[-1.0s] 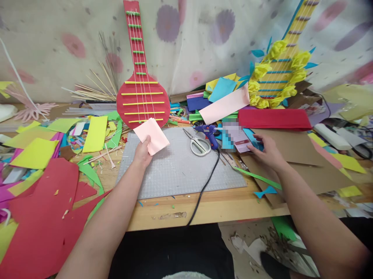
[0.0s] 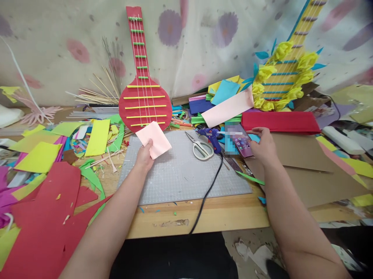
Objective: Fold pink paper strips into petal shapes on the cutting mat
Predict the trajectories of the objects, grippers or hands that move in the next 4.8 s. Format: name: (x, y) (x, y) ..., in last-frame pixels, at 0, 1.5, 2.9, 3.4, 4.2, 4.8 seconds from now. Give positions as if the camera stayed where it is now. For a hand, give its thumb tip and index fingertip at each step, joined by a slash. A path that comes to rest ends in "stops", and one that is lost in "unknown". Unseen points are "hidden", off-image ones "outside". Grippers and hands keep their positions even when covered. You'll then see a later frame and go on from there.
folded pink paper: (154, 139) (151, 140) (159, 145) stops
left hand: (152, 139)/(153, 135) (149, 139)/(151, 135) (157, 143)/(161, 141) stops

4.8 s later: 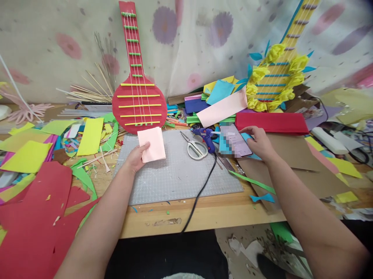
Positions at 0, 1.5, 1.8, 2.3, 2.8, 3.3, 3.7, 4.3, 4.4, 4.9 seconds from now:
left hand: (151, 143)/(153, 140) (144, 141)/(147, 138) stops
right hand: (249, 141)/(241, 133) (249, 130)/(241, 132) (244, 134)/(236, 134) (245, 131)/(237, 134) (248, 133)/(238, 137) (246, 132)/(236, 134) (246, 130)/(235, 133) (244, 130)/(235, 135) (246, 130)/(236, 136) (253, 134)/(242, 142)

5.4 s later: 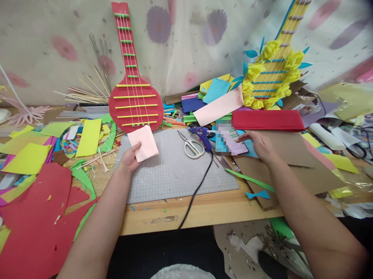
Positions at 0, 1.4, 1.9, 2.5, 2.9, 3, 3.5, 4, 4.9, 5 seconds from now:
folded pink paper: (143, 143) (144, 143) (153, 144) (153, 145) (156, 143) stops
left hand: (141, 142)/(144, 137) (143, 142)/(145, 137) (152, 143)/(156, 142) (153, 144)/(157, 143) (156, 145)/(159, 143) (157, 147)/(158, 143) (155, 145)/(157, 143) (155, 145)/(156, 140) stops
right hand: (250, 132)/(239, 140) (206, 152)/(214, 158) (201, 155)/(206, 161) (157, 140)/(161, 136) (159, 139)/(165, 137) (160, 139)/(166, 138) (160, 142)/(164, 141) (161, 146)/(163, 143) (162, 139)/(166, 137) (161, 139)/(166, 136)

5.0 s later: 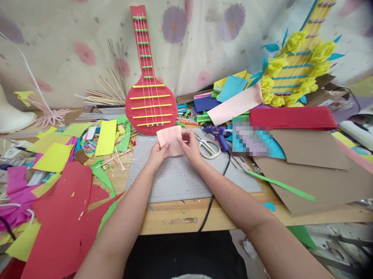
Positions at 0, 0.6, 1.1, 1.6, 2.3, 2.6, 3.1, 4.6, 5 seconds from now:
folded pink paper: (170, 142) (172, 143) (173, 143) (174, 145) (173, 145) (171, 146) (170, 149) (157, 157) (160, 158)
white-handled scissors: (207, 146) (207, 146) (207, 146) (207, 146) (207, 146) (207, 146) (207, 146) (195, 151) (193, 152)
left hand: (171, 142)/(169, 139) (173, 143)/(173, 141) (173, 143)/(175, 142) (173, 144)/(176, 143) (172, 144)/(173, 144) (170, 146)/(170, 142) (172, 146)/(171, 145) (161, 153)/(163, 150) (164, 154)/(166, 151)
right hand: (177, 138)/(181, 136) (179, 135)/(182, 138) (181, 136)/(183, 138) (181, 138)/(183, 140) (177, 140)/(183, 136) (176, 142)/(179, 140) (178, 141)/(180, 141) (190, 157)/(190, 158) (190, 161)/(192, 160)

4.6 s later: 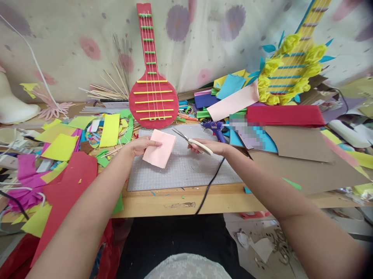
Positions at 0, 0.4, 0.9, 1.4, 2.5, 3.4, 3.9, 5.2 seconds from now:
folded pink paper: (159, 149) (161, 150) (161, 150) (162, 151) (162, 151) (164, 137) (168, 150) (176, 148)
left hand: (163, 145)/(164, 142) (166, 146)/(167, 144) (166, 146)/(166, 145) (166, 147)/(167, 145) (166, 147)/(168, 146) (158, 137)/(168, 132) (170, 152)/(177, 150) (134, 133)/(131, 125)
right hand: (190, 148)/(190, 150) (190, 152)/(191, 152) (190, 152)/(194, 152) (191, 151)/(196, 151) (190, 151)/(197, 150) (194, 142)/(196, 136) (176, 148)/(178, 139) (184, 143)/(181, 136)

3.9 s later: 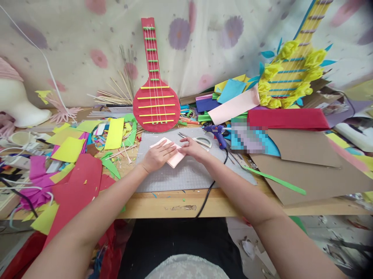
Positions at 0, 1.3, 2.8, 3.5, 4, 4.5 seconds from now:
folded pink paper: (169, 153) (177, 150) (171, 144) stops
left hand: (171, 155)/(179, 152) (137, 136)/(135, 128) (175, 153)/(177, 148) stops
right hand: (177, 151)/(180, 142) (185, 146)/(182, 139) (198, 139)/(198, 138) (248, 149)/(242, 142) (274, 154)/(266, 145) (266, 154)/(259, 148)

